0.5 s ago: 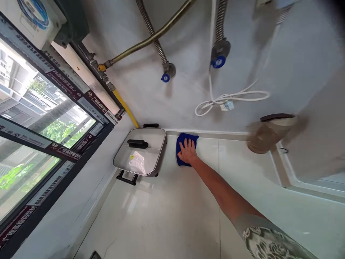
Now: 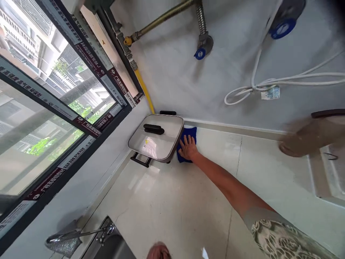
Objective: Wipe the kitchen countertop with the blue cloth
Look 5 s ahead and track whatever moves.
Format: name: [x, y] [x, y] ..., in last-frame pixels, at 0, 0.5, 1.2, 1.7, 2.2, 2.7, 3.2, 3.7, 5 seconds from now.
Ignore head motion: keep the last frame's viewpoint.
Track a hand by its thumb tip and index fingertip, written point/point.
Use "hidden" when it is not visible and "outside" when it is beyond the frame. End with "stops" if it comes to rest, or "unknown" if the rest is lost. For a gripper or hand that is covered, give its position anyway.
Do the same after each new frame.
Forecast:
blue cloth: [187, 144] [184, 183] [179, 208] [160, 175] [140, 179] [122, 211] [152, 238] [146, 225] [135, 226]
right hand: [180, 149]/[181, 140] [180, 191]/[171, 177] [168, 216]/[163, 198] [147, 182]/[148, 168] [127, 188]/[130, 173] [113, 228]/[107, 217] [150, 249]/[136, 248] [136, 236]/[126, 231] [132, 239]/[122, 244]

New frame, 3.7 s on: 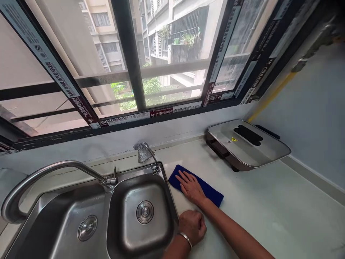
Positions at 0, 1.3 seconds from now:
blue cloth: [195, 187] [184, 180]
right hand: [182, 186]/[176, 177] [177, 185]/[167, 181]

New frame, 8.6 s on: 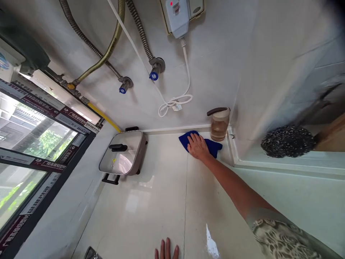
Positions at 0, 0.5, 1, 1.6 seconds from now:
blue cloth: [199, 145] [209, 165] [334, 250] outside
right hand: [189, 145]/[189, 137] [198, 167]/[195, 156] [299, 235]/[288, 212] outside

